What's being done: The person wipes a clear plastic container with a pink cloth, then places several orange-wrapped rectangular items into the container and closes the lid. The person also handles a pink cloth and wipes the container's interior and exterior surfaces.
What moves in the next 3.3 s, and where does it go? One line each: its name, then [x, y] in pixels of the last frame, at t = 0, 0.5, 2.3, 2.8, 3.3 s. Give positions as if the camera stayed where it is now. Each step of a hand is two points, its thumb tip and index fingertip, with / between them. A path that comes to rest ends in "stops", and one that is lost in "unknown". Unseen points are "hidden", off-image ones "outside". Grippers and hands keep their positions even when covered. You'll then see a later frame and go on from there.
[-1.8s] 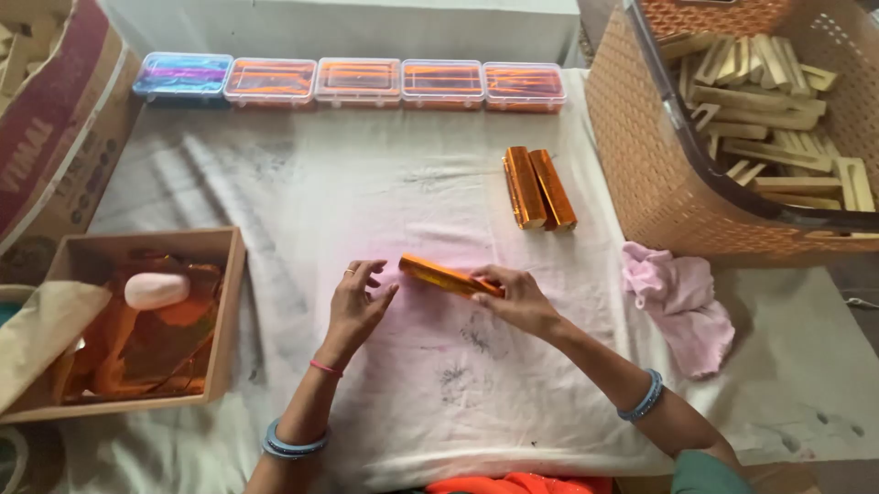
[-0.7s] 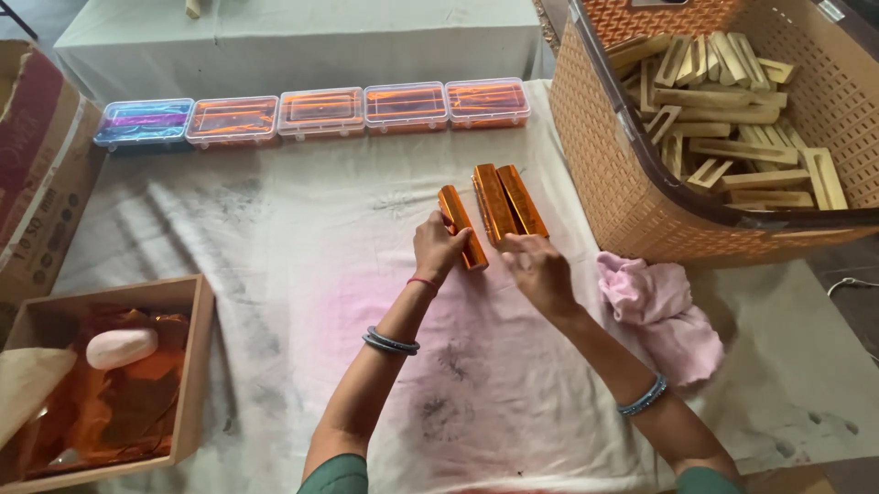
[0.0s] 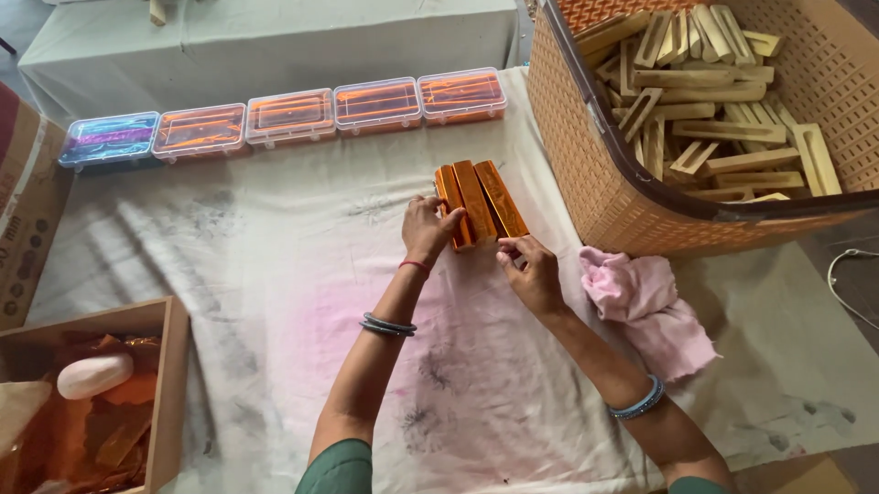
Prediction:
right hand: [499, 253]/[500, 240] [504, 247]/[505, 236] [458, 302]/[456, 295] [458, 296]/[456, 288] [462, 288]/[458, 278]

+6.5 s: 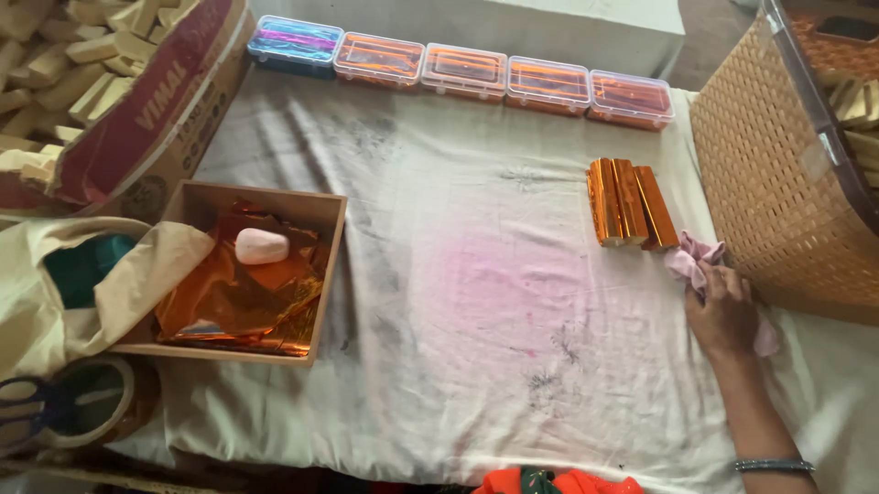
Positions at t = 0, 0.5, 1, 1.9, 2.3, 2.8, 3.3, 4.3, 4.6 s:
pink cloth: [711, 274] [718, 277] [689, 271] [524, 239] [550, 204] [517, 251] [512, 232] [610, 210] [560, 220]
right hand: [689, 285]/[699, 263] [671, 274]/[690, 246] [686, 277]/[689, 263] [488, 245]/[490, 214] [538, 232]/[538, 219] [508, 274]/[501, 254] [488, 237]/[477, 214] [581, 240]/[581, 219] [558, 251]/[550, 234]

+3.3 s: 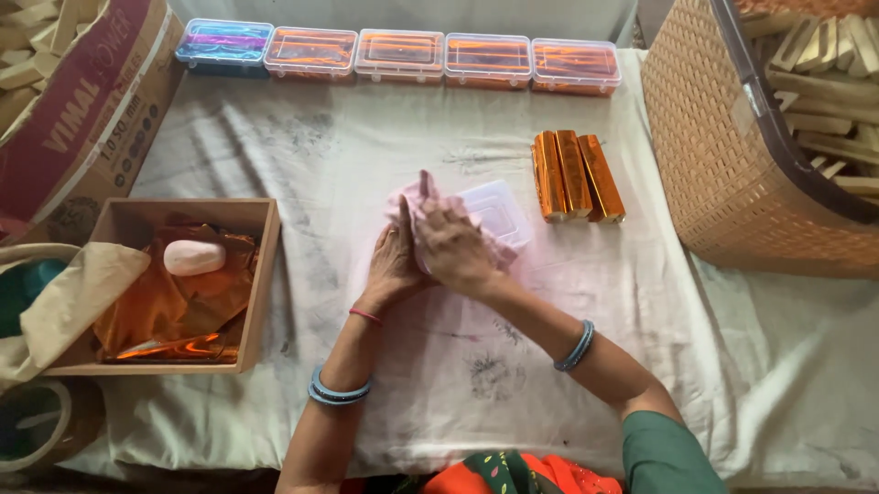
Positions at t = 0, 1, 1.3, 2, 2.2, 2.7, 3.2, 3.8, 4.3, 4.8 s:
pink cloth: [442, 224] [527, 194] [480, 208] [507, 224] [538, 192] [542, 193] [448, 241] [499, 183] [512, 179] [429, 249]
clear plastic hinged container: [471, 226] [459, 220] [458, 220] [460, 217] [459, 209] [479, 211] [444, 212] [474, 237] [456, 214] [424, 217]
left hand: [450, 278]/[396, 199] [437, 228]/[410, 211] [443, 235]/[409, 212] [435, 233]/[403, 208] [413, 225]/[404, 206] [435, 244]/[450, 235] [405, 228]/[424, 214] [457, 277]/[457, 236] [445, 261]/[444, 226] [397, 243]/[419, 225]
right hand: [427, 230]/[414, 207] [513, 226]/[510, 204] [492, 239]/[481, 222] [520, 230]/[509, 222] [532, 218]/[531, 198] [532, 210]/[537, 190] [443, 270]/[433, 238] [486, 229]/[478, 209] [498, 214]/[498, 201] [430, 274]/[416, 270]

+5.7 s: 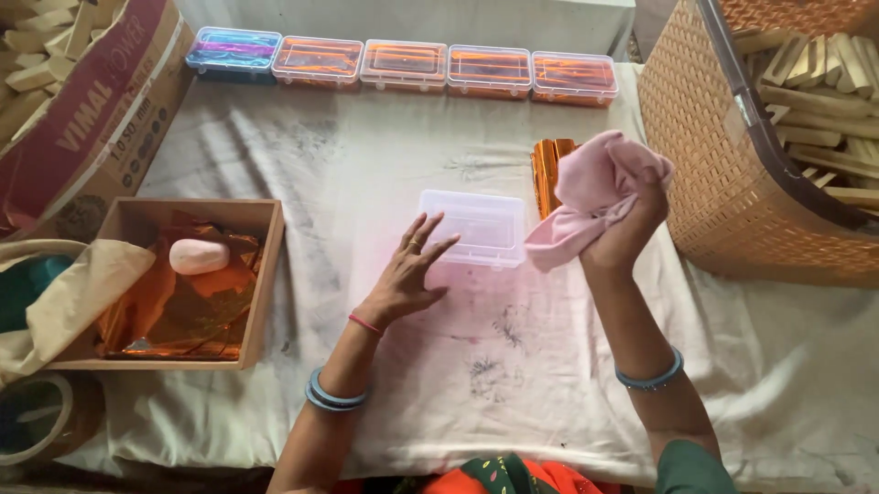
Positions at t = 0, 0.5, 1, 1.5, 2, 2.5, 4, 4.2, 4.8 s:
pink cloth: [597, 195] [491, 211] [442, 193] [549, 246] [675, 290] stops
clear plastic hinged container: [471, 228] [474, 228] [488, 231] [488, 230] [488, 230] [471, 243] [469, 249] [474, 243] [463, 227]
left hand: [434, 272]/[454, 232] [443, 262]/[424, 211] [441, 258]/[430, 219] [440, 253]/[435, 216] [446, 267]/[425, 214] [455, 280]/[419, 207] [450, 283]/[416, 200] [447, 291]/[415, 199] [420, 199]/[430, 207]
right hand: [646, 167]/[625, 159] [487, 251]/[480, 220] [436, 224]/[437, 198] [545, 268]/[549, 244] [513, 292]/[521, 218] [491, 282]/[495, 215] [500, 255]/[500, 225] [522, 213]/[523, 202] [525, 197]/[531, 178]

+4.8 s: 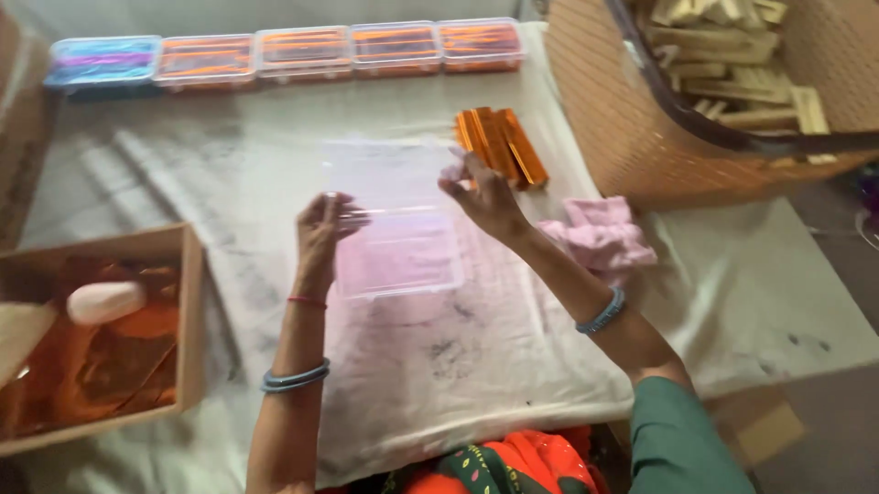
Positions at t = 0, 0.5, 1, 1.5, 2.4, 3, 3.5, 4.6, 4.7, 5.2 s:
pink cloth: [602, 240] [602, 244] [585, 225] [582, 237] [598, 223] [644, 155] [566, 257] [468, 212] [426, 209] [368, 223]
clear plastic hinged container: [394, 220] [393, 208] [396, 210] [398, 209] [397, 211] [395, 213] [396, 213] [400, 208] [396, 204] [396, 190]
right hand: [451, 180]/[454, 160] [609, 222]/[631, 205] [622, 198]/[621, 185] [569, 198]/[602, 165] [630, 165]/[638, 155] [673, 160]/[682, 153] [565, 295]/[561, 276] [482, 221]/[471, 200] [441, 218]/[433, 203] [378, 228]/[363, 220]

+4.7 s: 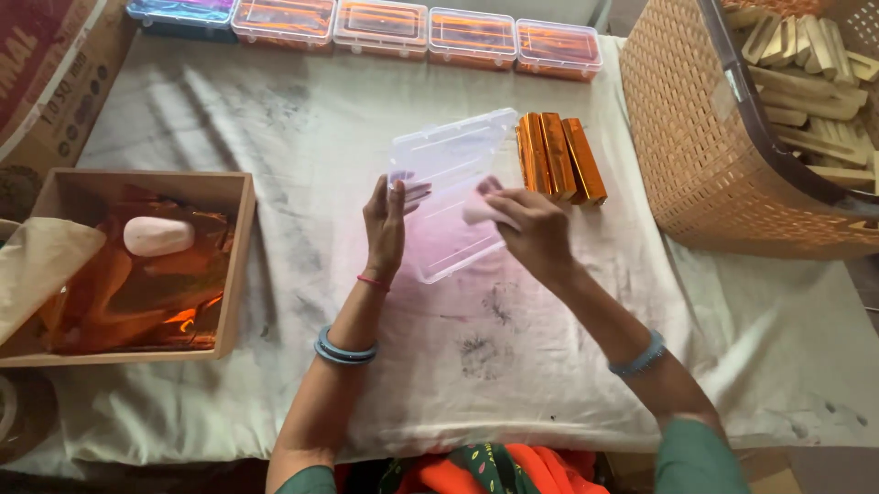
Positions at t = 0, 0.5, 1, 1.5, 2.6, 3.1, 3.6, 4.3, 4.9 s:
pink cloth: [488, 204] [430, 208] [455, 214] [428, 193] [421, 266] [453, 163] [448, 158] [460, 195] [410, 159]
clear plastic hinged container: [453, 193] [460, 180] [457, 190] [421, 172] [437, 170] [433, 217] [432, 219] [438, 218] [440, 217]
left hand: [400, 181]/[412, 181] [412, 182]/[426, 173] [420, 192]/[427, 172] [375, 179]/[395, 168] [391, 183]/[407, 174] [413, 207]/[392, 172] [421, 216]/[407, 186] stops
right hand: [494, 215]/[490, 199] [431, 214]/[420, 204] [462, 215]/[461, 210] [433, 204]/[422, 189] [419, 254]/[426, 252] [459, 174]/[452, 151] [452, 169]/[435, 156] [452, 204]/[448, 207] [401, 178]/[389, 162]

